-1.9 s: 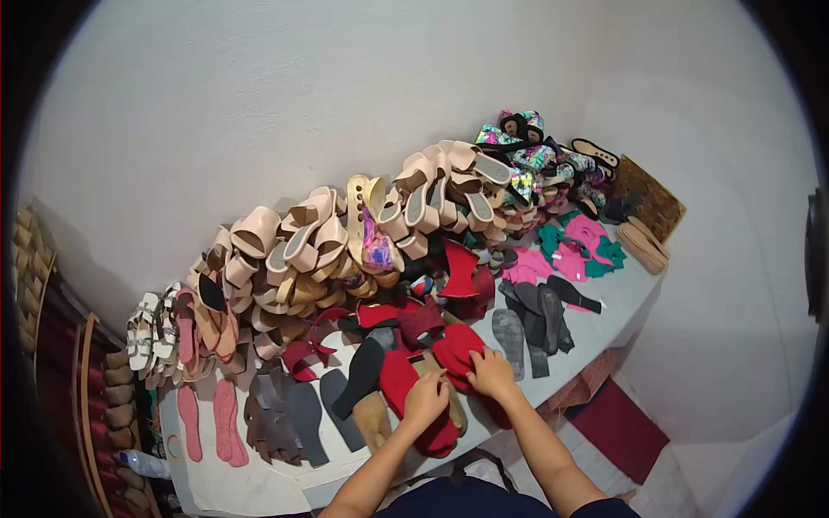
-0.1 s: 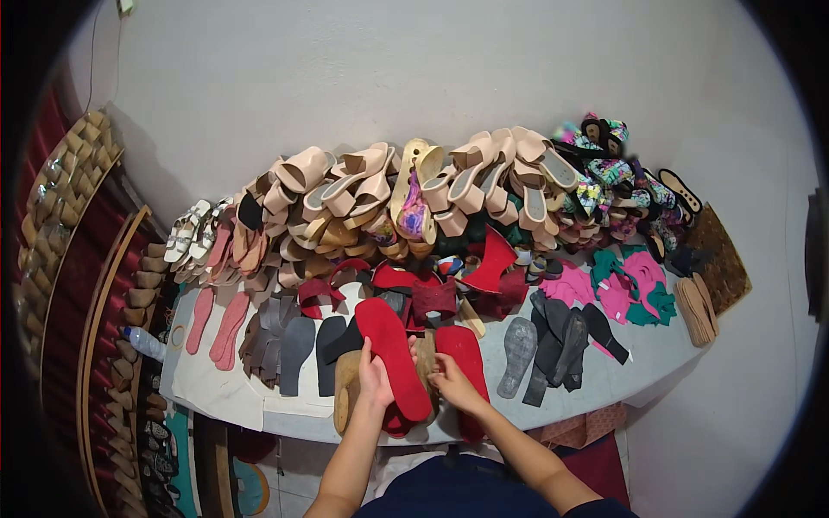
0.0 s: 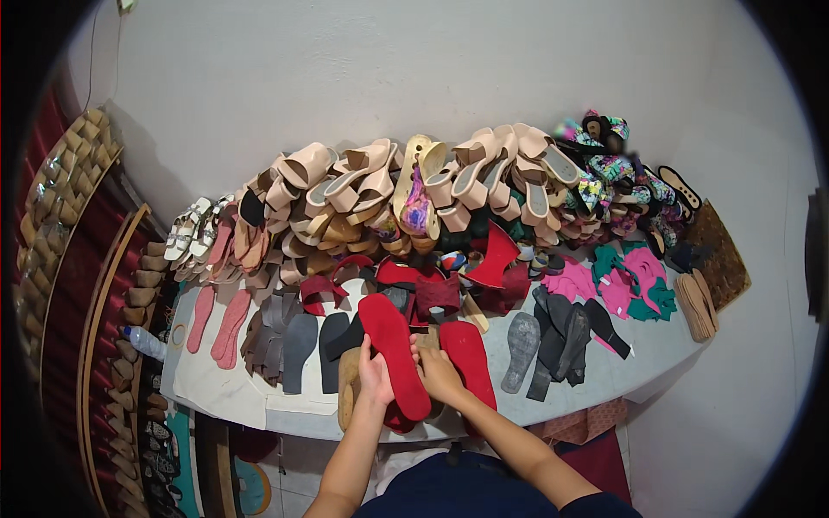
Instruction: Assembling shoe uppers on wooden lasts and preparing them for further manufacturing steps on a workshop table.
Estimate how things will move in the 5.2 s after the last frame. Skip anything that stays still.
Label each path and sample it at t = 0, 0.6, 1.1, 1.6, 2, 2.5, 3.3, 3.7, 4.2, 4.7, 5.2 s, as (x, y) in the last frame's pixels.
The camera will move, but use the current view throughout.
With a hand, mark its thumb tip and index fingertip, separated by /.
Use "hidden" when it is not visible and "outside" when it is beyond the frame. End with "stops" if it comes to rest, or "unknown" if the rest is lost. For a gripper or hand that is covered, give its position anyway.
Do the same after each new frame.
red insole: (395, 356) (352, 365) (353, 366) (365, 372) (401, 370) hidden hidden hidden hidden hidden hidden
wooden shoe last: (426, 347) (426, 347) (426, 347) (429, 371) (434, 369) (433, 366) (427, 365) (453, 370) (465, 368) (471, 373) (480, 371)
maroon lace shoe upper: (438, 295) (438, 295) (438, 295) (438, 295) (438, 295) (438, 295) (432, 281) (471, 294) (469, 328) (484, 323) (499, 314)
stack of red insoles: (394, 401) (402, 373) (392, 371) stops
left hand: (366, 335)/(406, 332) (333, 343)/(367, 346) (336, 341)/(371, 349) (347, 346)/(382, 355) (382, 345)/(415, 349) (408, 354)/(449, 355) (392, 352)/(438, 349) (421, 348)/(465, 355) (434, 347)/(475, 356) (442, 352)/(478, 356) (449, 351)/(485, 356)
right hand: (414, 364)/(415, 349) (403, 351)/(420, 333) (429, 364)/(445, 351) (445, 374)/(459, 362) (452, 387)/(465, 369) (445, 386)/(448, 365) (450, 288)/(446, 279) (498, 309)/(490, 283) (507, 312)/(495, 305) (508, 327)/(520, 311) (527, 303)/(526, 280)

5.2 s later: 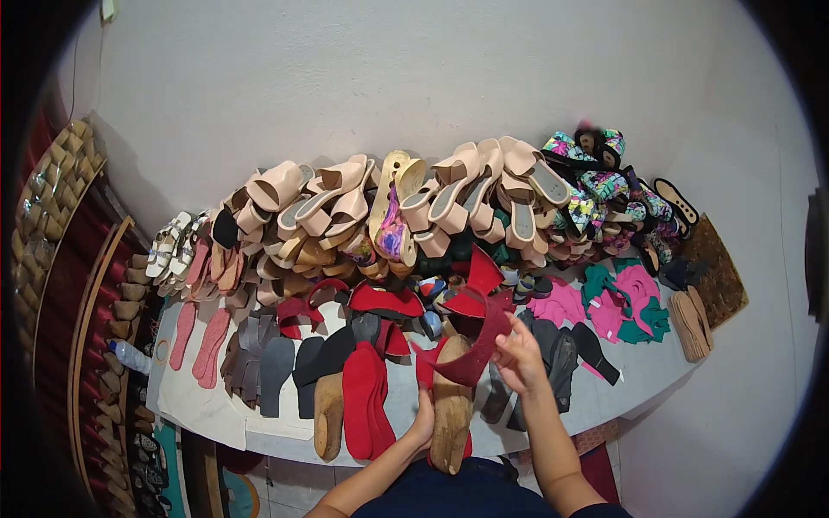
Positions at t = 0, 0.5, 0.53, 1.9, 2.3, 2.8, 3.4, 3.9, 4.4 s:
wooden shoe last: (452, 407) (451, 406) (451, 406) (442, 404) (439, 406) (440, 407) (434, 405) (445, 408) (427, 394)
maroon lace shoe upper: (471, 351) (458, 358) (457, 358) (436, 366) (431, 367) (433, 367) (427, 368) (438, 366) (419, 350)
left hand: (422, 382)/(461, 386) (408, 384)/(462, 388) (410, 384)/(462, 388) (409, 385)/(454, 392) (414, 391)/(449, 396) (417, 383)/(455, 395) (414, 383)/(451, 394) (426, 380)/(462, 394) (403, 364)/(444, 376)
right hand: (502, 340)/(502, 312) (451, 341)/(436, 320) (451, 340)/(436, 320) (451, 340)/(445, 333) (457, 346)/(448, 336) (450, 349)/(442, 333) (436, 347)/(428, 334) (427, 335)/(424, 334) (457, 326)/(455, 314)

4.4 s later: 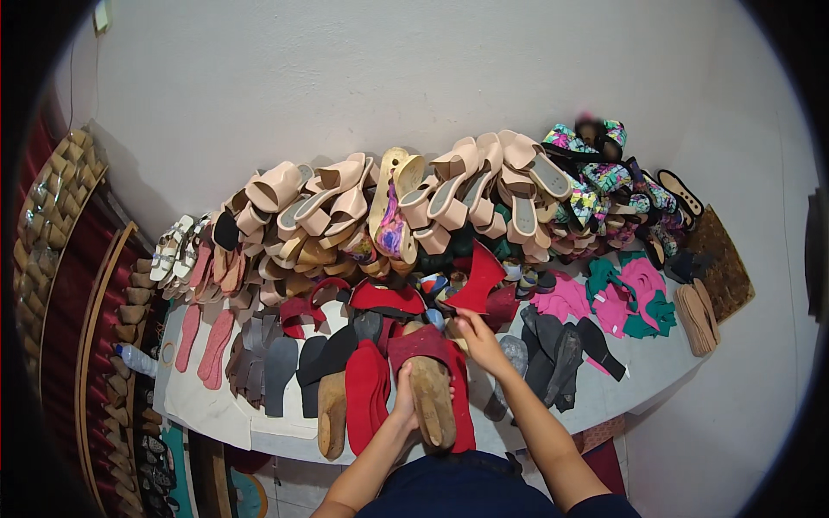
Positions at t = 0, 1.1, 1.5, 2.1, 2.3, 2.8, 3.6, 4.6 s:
wooden shoe last: (430, 391) (447, 393) (456, 378) (450, 381) (447, 384) (447, 385) (441, 388) (430, 385)
maroon lace shoe upper: (422, 347) (433, 352) (443, 341) (437, 343) (437, 344) (433, 347) (430, 359) (423, 350)
left hand: (406, 362)/(448, 373) (426, 374)/(443, 376) (425, 400)/(437, 394) (407, 351)/(417, 341) (418, 353)/(425, 342) (419, 349)/(419, 337) (397, 341)/(412, 351) (404, 384)/(453, 376)
right hand: (460, 323)/(458, 310) (442, 434)/(475, 377) (455, 427)/(488, 366) (452, 433)/(474, 368) (451, 437)/(472, 368) (453, 439)/(470, 370) (455, 441)/(468, 371) (429, 436)/(458, 373)

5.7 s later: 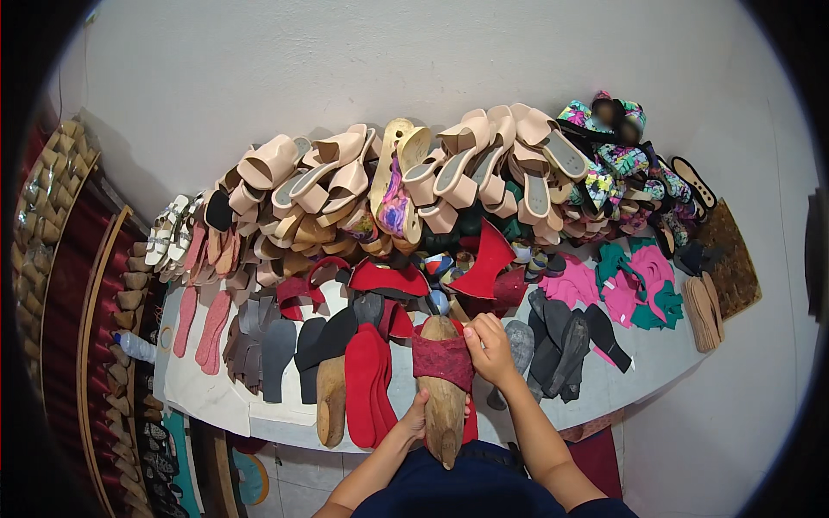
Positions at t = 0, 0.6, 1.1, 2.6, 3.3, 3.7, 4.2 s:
right hand: (467, 330)/(472, 334) (473, 331)/(472, 334) (475, 329)/(474, 333) (473, 320)/(465, 332) (482, 323)/(479, 325) (481, 326)/(476, 328) (489, 326)/(474, 335)

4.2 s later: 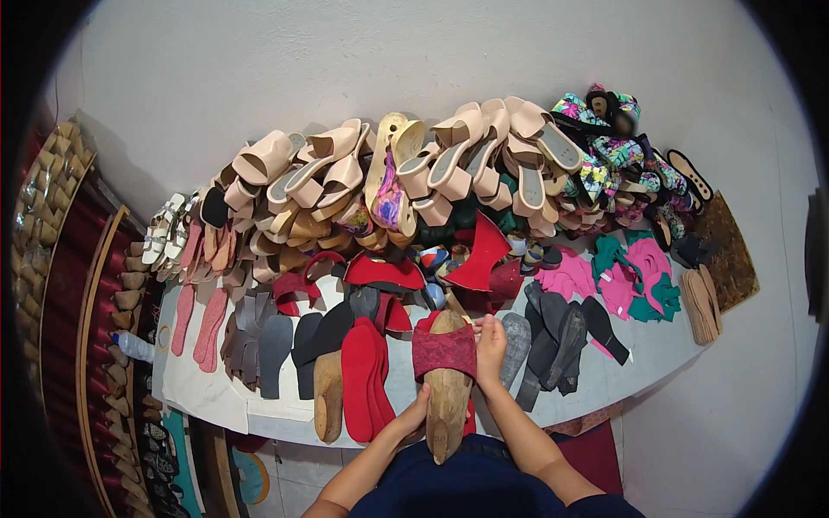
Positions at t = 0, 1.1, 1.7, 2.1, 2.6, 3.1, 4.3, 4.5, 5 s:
left hand: (422, 381)/(462, 393) (414, 384)/(453, 388) (415, 384)/(457, 386) (417, 382)/(458, 383) (425, 380)/(458, 382) (428, 376)/(459, 382) (415, 346)/(424, 339) stops
right hand: (485, 318)/(470, 328) (470, 342)/(473, 359) (480, 334)/(473, 340) (482, 333)/(471, 354) (462, 344)/(469, 338) (470, 344)/(456, 333) (465, 341)/(465, 316) (462, 344)/(464, 313) (464, 347)/(473, 319)

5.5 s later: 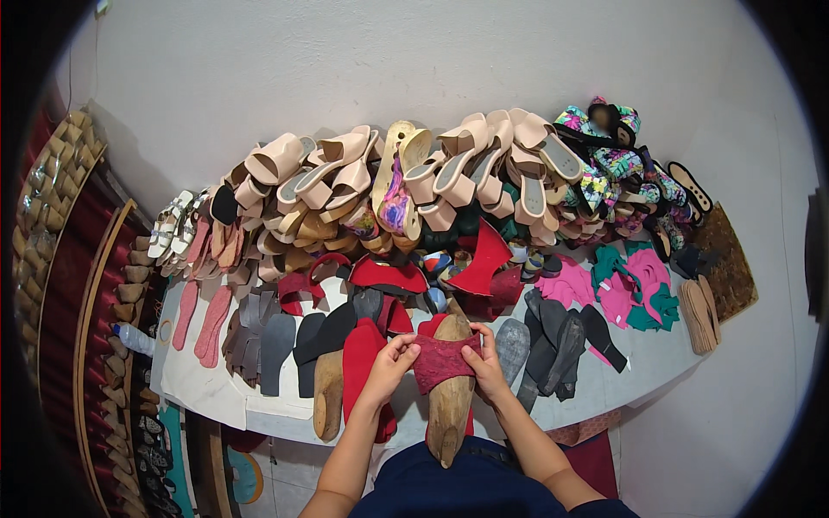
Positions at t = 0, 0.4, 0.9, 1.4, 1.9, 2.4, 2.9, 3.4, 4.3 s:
left hand: (416, 346)/(421, 339) (406, 332)/(408, 329) (411, 322)/(416, 320) (413, 322)/(422, 317) (416, 327)/(421, 317) (415, 322)/(420, 322) (421, 339)/(432, 332) (424, 340)/(433, 328) (408, 340)/(424, 336)
right hand: (463, 349)/(470, 325) (456, 349)/(461, 324) (455, 346)/(460, 322) (454, 348)/(460, 323) (449, 349)/(457, 320) (455, 348)/(463, 323) (451, 347)/(460, 321) (465, 343)/(472, 316) (440, 328)/(419, 337)

